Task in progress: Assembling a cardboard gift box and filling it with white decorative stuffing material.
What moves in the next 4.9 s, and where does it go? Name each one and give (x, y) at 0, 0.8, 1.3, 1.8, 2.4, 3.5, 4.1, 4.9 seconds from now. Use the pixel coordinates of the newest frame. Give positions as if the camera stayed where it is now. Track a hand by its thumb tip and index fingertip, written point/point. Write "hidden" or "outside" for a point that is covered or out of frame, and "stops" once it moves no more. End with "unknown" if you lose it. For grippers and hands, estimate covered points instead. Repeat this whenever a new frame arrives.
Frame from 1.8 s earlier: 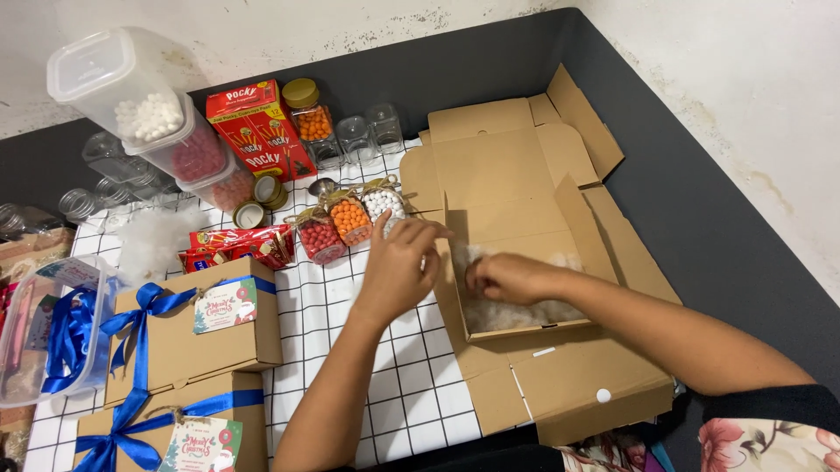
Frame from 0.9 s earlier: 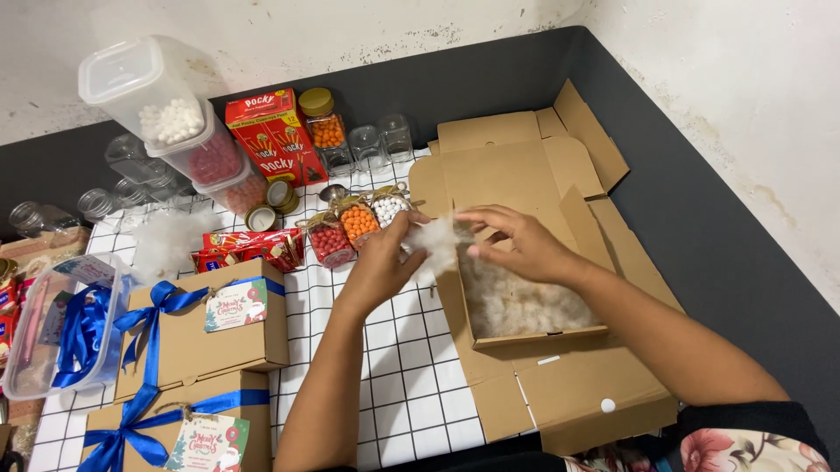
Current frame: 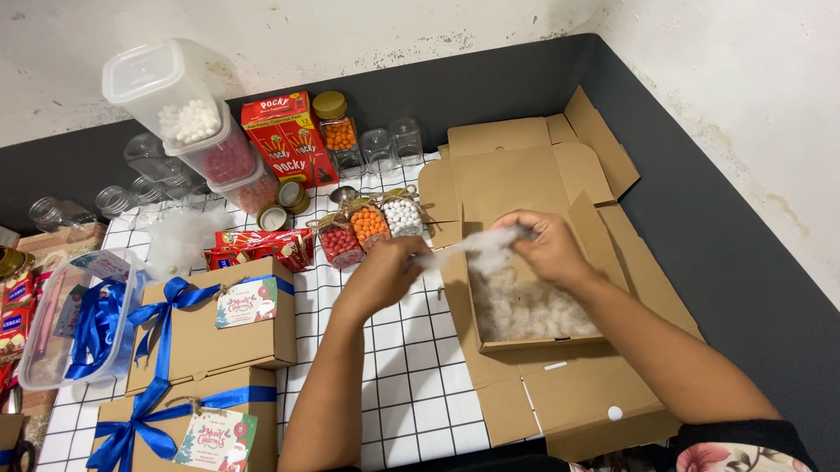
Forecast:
tuft of white fluffy stuffing: (475, 244) (469, 248) (487, 261) (489, 265) (497, 266) (513, 256) (528, 253) (545, 251)
left hand: (419, 271)/(430, 258) (480, 254)/(478, 228) (478, 267)/(475, 259) (478, 277)/(475, 240) (502, 291)/(475, 229) (488, 262)/(474, 236) (491, 265)/(470, 234) (490, 267)/(475, 241)
right hand: (500, 245)/(492, 228) (491, 262)/(476, 218) (507, 245)/(505, 239) (500, 270)/(495, 256) (507, 276)/(504, 258) (500, 272)/(504, 250) (517, 261)/(519, 250) (531, 259)/(532, 251)

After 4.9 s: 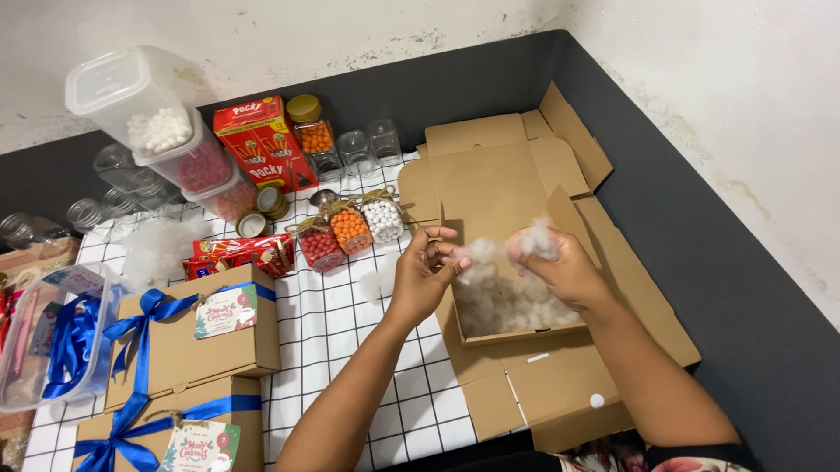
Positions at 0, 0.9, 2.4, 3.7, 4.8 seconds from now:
small tuft of white fluffy stuffing: (374, 282) (374, 282) (374, 282) (374, 282) (432, 273)
left hand: (469, 262)/(453, 237) (481, 273)/(478, 265) (503, 284)/(503, 259) (499, 278)/(501, 247) (441, 285)/(437, 268)
right hand: (509, 253)/(510, 245) (525, 270)/(514, 238) (554, 268)/(545, 248) (552, 264)/(533, 249) (443, 291)/(430, 268)

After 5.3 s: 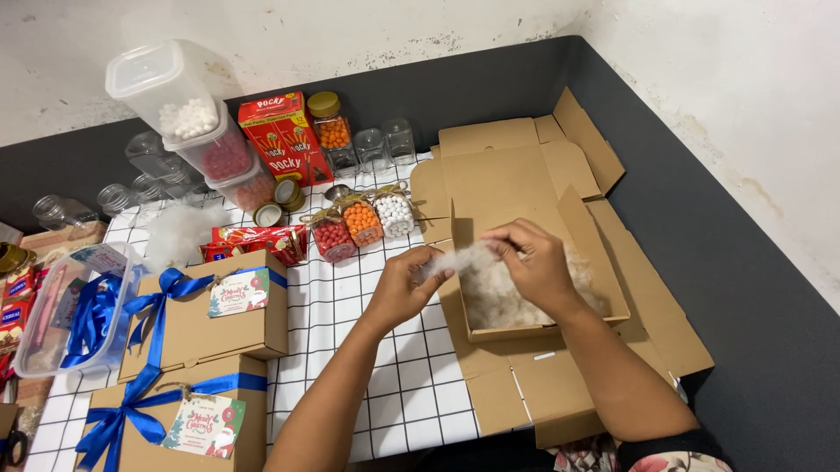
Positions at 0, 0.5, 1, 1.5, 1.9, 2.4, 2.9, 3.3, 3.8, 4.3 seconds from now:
small tuft of white fluffy stuffing: (458, 261) (454, 270) (454, 266) (469, 263) (463, 283) (439, 263) (467, 267) (466, 273) (422, 261) (421, 260)
left hand: (450, 276)/(448, 270) (460, 278)/(457, 273) (462, 278)/(451, 243) (462, 280)/(454, 249) (476, 291)/(461, 240) (457, 263)/(456, 247) (463, 265)/(457, 265) (469, 271)/(462, 268) (445, 249)/(441, 239) (446, 250)/(440, 238)
right hand: (486, 240)/(482, 237) (468, 259)/(464, 257) (464, 270)/(456, 245) (501, 246)/(494, 243) (475, 278)/(467, 268) (530, 224)/(528, 216) (492, 258)/(487, 252) (486, 261)/(477, 254) (527, 282)/(520, 281) (522, 289)/(524, 277)

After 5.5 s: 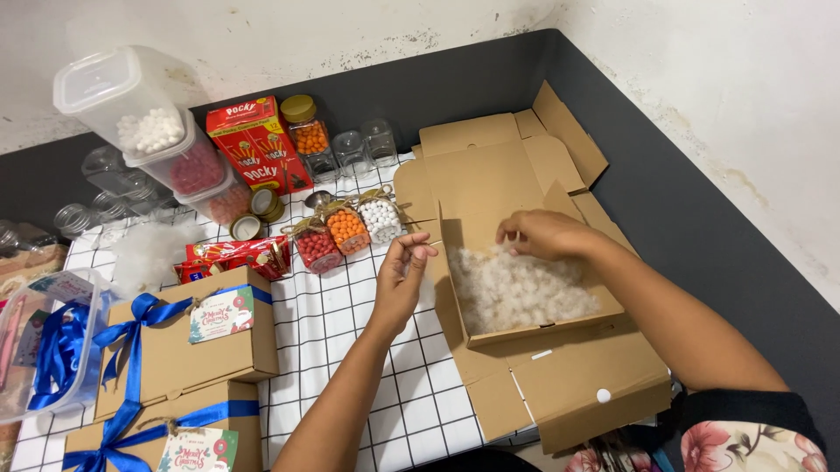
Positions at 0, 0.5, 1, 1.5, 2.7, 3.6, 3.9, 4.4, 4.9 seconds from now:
small tuft of white fluffy stuffing: (407, 261) (436, 268) (442, 260) (431, 261) (440, 256) (450, 251) (457, 258) (464, 260) (432, 247)
left hand: (421, 246)/(428, 236) (431, 278)/(413, 240) (443, 260)/(434, 255) (447, 266)/(426, 242) (441, 263)/(410, 233) (445, 264)/(410, 229) (450, 269)/(415, 230) (452, 268)/(445, 252) (426, 252)/(414, 243)
right hand: (516, 254)/(507, 246) (441, 267)/(438, 256) (449, 250)/(449, 245) (442, 256)/(440, 245) (443, 254)/(434, 236) (450, 261)/(449, 236) (458, 274)/(455, 250) (502, 247)/(495, 236) (568, 232)/(555, 208)

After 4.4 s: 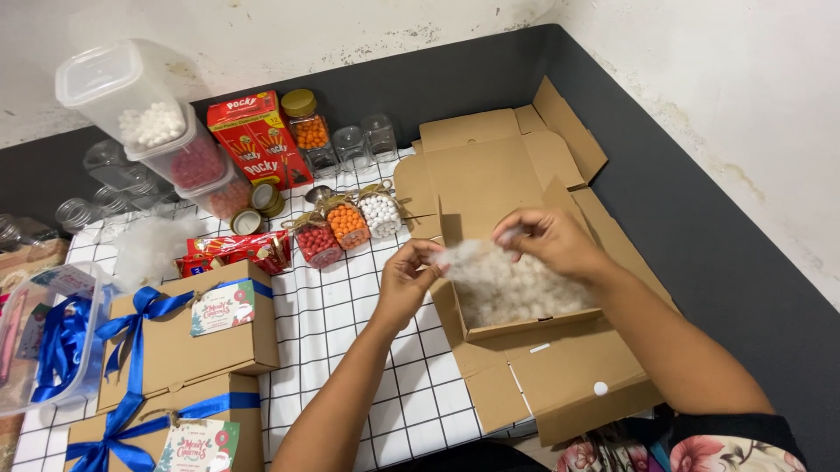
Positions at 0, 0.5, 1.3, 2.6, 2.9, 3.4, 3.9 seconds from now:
small tuft of white fluffy stuffing: (462, 256) (431, 243) (430, 241) (412, 239) (413, 236) (437, 250) (409, 241)
left hand: (450, 264)/(443, 248) (424, 248)/(413, 239) (423, 247)/(413, 238) (405, 238)/(404, 233) (408, 237)/(406, 232) (443, 252)/(440, 241) (405, 240)/(401, 231)
right hand: (500, 243)/(493, 232) (566, 229)/(554, 205) (566, 238)/(553, 238) (486, 241)/(475, 241) (489, 243)/(482, 245) (450, 243)/(444, 233) (482, 224)/(475, 213)

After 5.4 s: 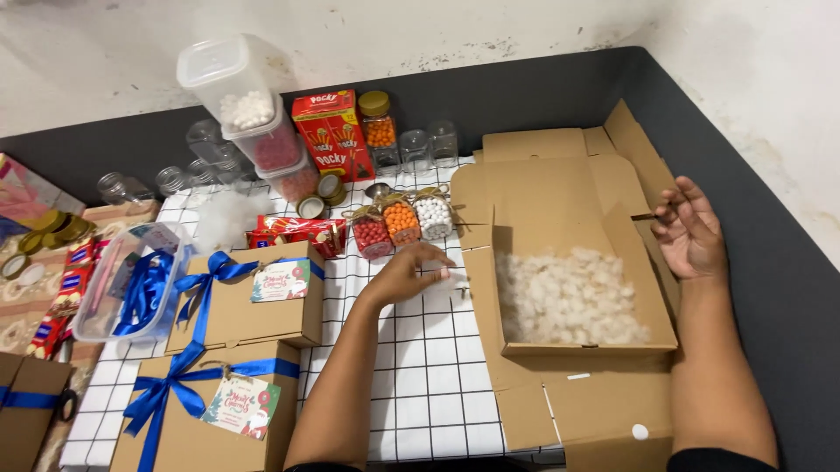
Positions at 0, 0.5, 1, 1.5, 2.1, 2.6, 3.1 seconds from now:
small jar of white candies with twine bow: (433, 214) (433, 214) (433, 214) (495, 222) (538, 314) (529, 319) (525, 321)
left hand: (450, 274)/(453, 266) (429, 230)/(420, 202) (434, 237)/(432, 174) (499, 247)/(499, 185) (550, 351)/(546, 287) (550, 350)/(535, 295) (526, 341)/(540, 270)
right hand: (684, 206)/(680, 180) (671, 209)/(662, 199) stops

